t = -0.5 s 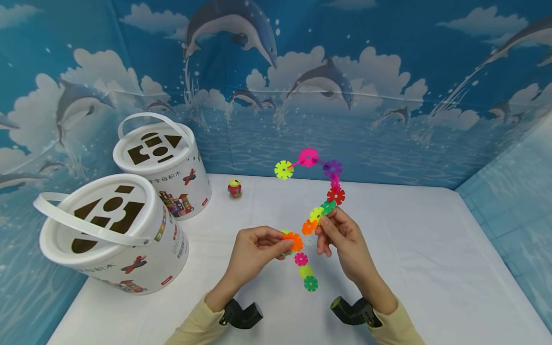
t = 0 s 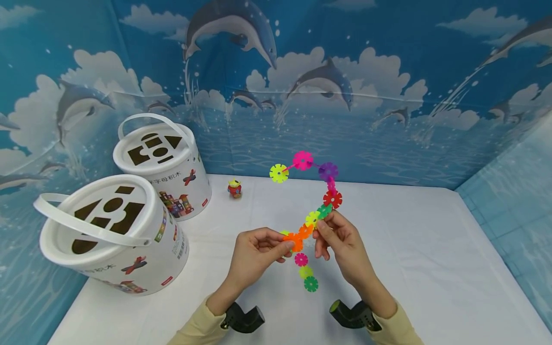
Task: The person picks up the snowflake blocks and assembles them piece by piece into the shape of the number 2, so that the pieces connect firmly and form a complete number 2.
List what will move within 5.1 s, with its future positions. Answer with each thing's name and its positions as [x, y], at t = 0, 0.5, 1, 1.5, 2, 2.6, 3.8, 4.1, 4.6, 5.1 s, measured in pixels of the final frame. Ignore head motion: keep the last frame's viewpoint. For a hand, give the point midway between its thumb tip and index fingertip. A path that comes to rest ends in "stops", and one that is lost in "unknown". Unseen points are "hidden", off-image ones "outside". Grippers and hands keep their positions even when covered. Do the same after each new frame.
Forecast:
multicolored snowflake block chain: [324, 210] [322, 216] [326, 218] [326, 219] [325, 216] [327, 214] [319, 202] [332, 195] [337, 191] [339, 190]
orange snowflake block: [292, 238] [290, 240] [289, 242] [289, 243] [289, 240] [291, 237] [294, 235] [306, 227] [313, 223] [314, 223]
left hand: [299, 244] [298, 246] [297, 248] [298, 246] [297, 244] [299, 244] [299, 235] [316, 250] [326, 290] [321, 290]
right hand: [325, 226] [323, 231] [322, 235] [321, 234] [324, 232] [327, 230] [311, 241] [321, 232] [328, 228] [328, 227]

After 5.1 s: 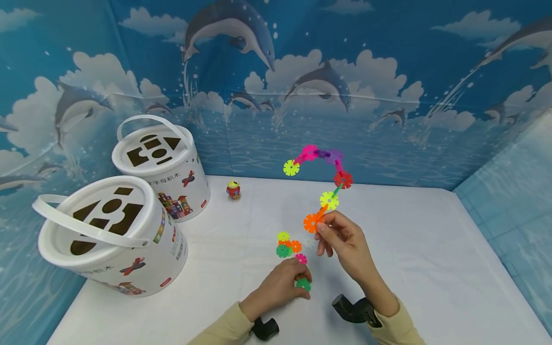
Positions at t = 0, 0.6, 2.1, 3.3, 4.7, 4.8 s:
multicolored snowflake block chain: [336, 191] [339, 190] [320, 194] [335, 190] [341, 184] [341, 184]
orange snowflake block: [312, 223] [314, 222] [303, 233] [311, 221] [331, 226] [331, 226]
green snowflake block: [303, 285] [306, 250] [298, 245] [301, 232] [325, 240] [326, 240]
left hand: [319, 290] [315, 251] [305, 251] [306, 246] [310, 278] [310, 277]
right hand: [326, 227] [328, 227] [314, 238] [321, 230] [340, 229] [340, 229]

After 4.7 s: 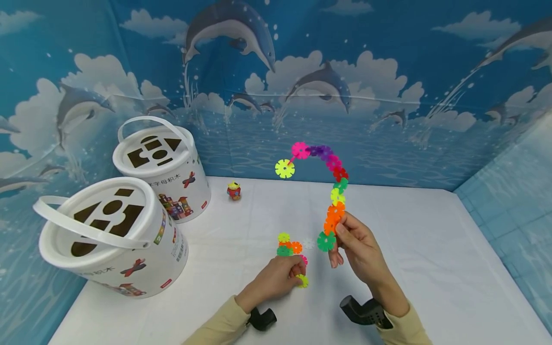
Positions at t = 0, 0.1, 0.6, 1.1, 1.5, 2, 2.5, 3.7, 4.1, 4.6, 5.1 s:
multicolored snowflake block chain: [342, 185] [342, 185] [342, 184] [336, 188] [334, 190] [334, 191] [345, 195] [345, 198] [329, 193] [327, 193] [321, 185]
orange snowflake block: [331, 227] [331, 227] [333, 227] [333, 228] [325, 228] [320, 228] [319, 233] [314, 229] [311, 229] [308, 227] [304, 222]
green snowflake block: [326, 241] [326, 241] [329, 241] [330, 244] [322, 243] [316, 245] [311, 246] [305, 241] [304, 242] [300, 241] [298, 237]
yellow snowflake block: [303, 281] [302, 281] [307, 271] [304, 266] [304, 263] [304, 260] [301, 257] [297, 250] [298, 253] [295, 251] [291, 247]
left hand: [311, 279] [311, 278] [316, 271] [313, 262] [307, 262] [307, 262] [305, 255] [301, 249] [304, 251] [300, 250] [297, 246]
right hand: [341, 229] [341, 229] [343, 228] [341, 228] [337, 232] [335, 236] [331, 242] [325, 240] [324, 237] [317, 239] [306, 252]

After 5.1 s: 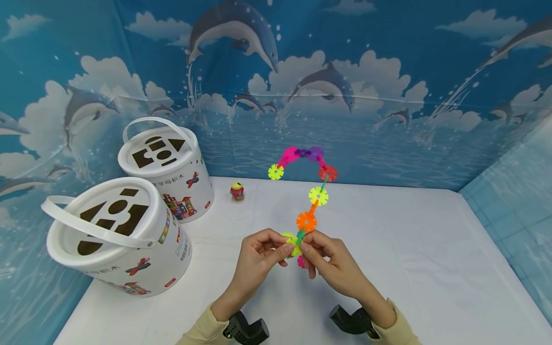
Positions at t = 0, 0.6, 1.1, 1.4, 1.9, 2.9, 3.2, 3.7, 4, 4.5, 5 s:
multicolored snowflake block chain: [323, 185] [318, 182] [319, 183] [318, 183] [313, 184] [327, 192] [331, 197] stops
orange snowflake block: [306, 221] [300, 217] [299, 218] [299, 217] [296, 214] [304, 224] [306, 228] stops
green snowflake block: [300, 237] [293, 232] [292, 231] [292, 230] [290, 228] [296, 237] [297, 240] stops
yellow snowflake block: [293, 246] [288, 239] [287, 240] [287, 239] [284, 238] [289, 247] [289, 250] stops
pink snowflake block: [302, 262] [302, 262] [304, 260] [302, 261] [305, 238] [305, 245] [305, 248] stops
left hand: [300, 246] [293, 238] [292, 238] [292, 238] [290, 236] [294, 245] stops
right hand: [309, 251] [312, 256] [314, 262] [313, 260] [320, 239] [320, 253] [321, 257] [320, 261] stops

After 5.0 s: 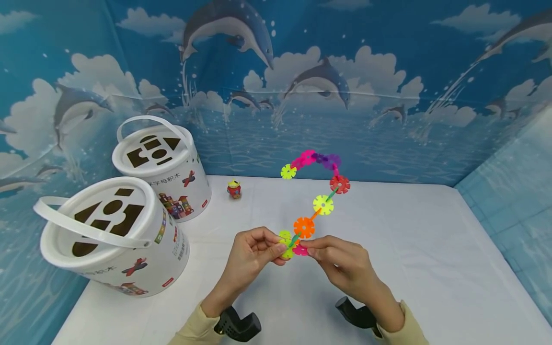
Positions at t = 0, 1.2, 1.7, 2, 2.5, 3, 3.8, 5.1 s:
multicolored snowflake block chain: [331, 195] [334, 197] [323, 190] [318, 187] [323, 192] [325, 193] [332, 194] [330, 196]
orange snowflake block: [304, 227] [305, 231] [298, 222] [293, 218] [296, 221] [297, 222] [302, 225] [303, 226]
green snowflake block: [293, 241] [294, 244] [289, 235] [284, 231] [285, 233] [287, 234] [291, 236] [292, 238]
yellow snowflake block: [285, 250] [286, 253] [280, 243] [275, 239] [276, 240] [278, 242] [282, 244] [284, 248]
pink snowflake block: [301, 250] [299, 253] [296, 242] [290, 238] [291, 241] [293, 243] [297, 246] [298, 247]
white snowflake block: hidden hidden hidden hidden [309, 241] [310, 240] [317, 227] [315, 244]
left hand: [292, 246] [293, 250] [288, 240] [283, 236] [284, 237] [286, 238] [290, 240] [291, 244]
right hand: [321, 260] [316, 262] [316, 244] [317, 244] [321, 244] [317, 243] [325, 230] [328, 246]

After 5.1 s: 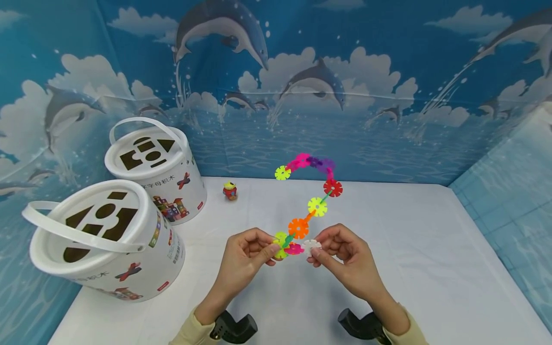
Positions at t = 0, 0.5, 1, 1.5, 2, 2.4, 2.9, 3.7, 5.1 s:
multicolored snowflake block chain: [325, 197] [323, 196] [327, 199] [325, 196] [327, 200] [324, 205] [321, 208] [309, 198] [311, 202]
orange snowflake block: [298, 228] [298, 229] [300, 230] [300, 226] [299, 226] [295, 231] [293, 229] [281, 219] [282, 220]
green snowflake block: [288, 241] [289, 243] [290, 242] [290, 239] [289, 237] [283, 243] [281, 239] [269, 229] [269, 228]
yellow snowflake block: [279, 250] [279, 252] [280, 252] [282, 248] [279, 245] [273, 249] [270, 247] [257, 237] [259, 236]
pink snowflake block: [294, 249] [294, 250] [296, 250] [296, 247] [294, 248] [288, 252] [287, 250] [274, 240] [275, 240]
white snowflake block: [310, 246] [309, 247] [309, 250] [309, 247] [307, 247] [302, 250] [299, 250] [287, 240] [288, 241]
orange snowflake block: [293, 250] [293, 250] [293, 250] [293, 250] hidden hidden hidden [294, 249] [310, 242]
left hand: [287, 246] [288, 248] [288, 248] [288, 245] [300, 251] [311, 257] [308, 254] [295, 245] [295, 247]
right hand: [324, 248] [323, 253] [322, 249] [324, 248] [321, 250] [315, 254] [314, 255] [303, 250] [323, 244]

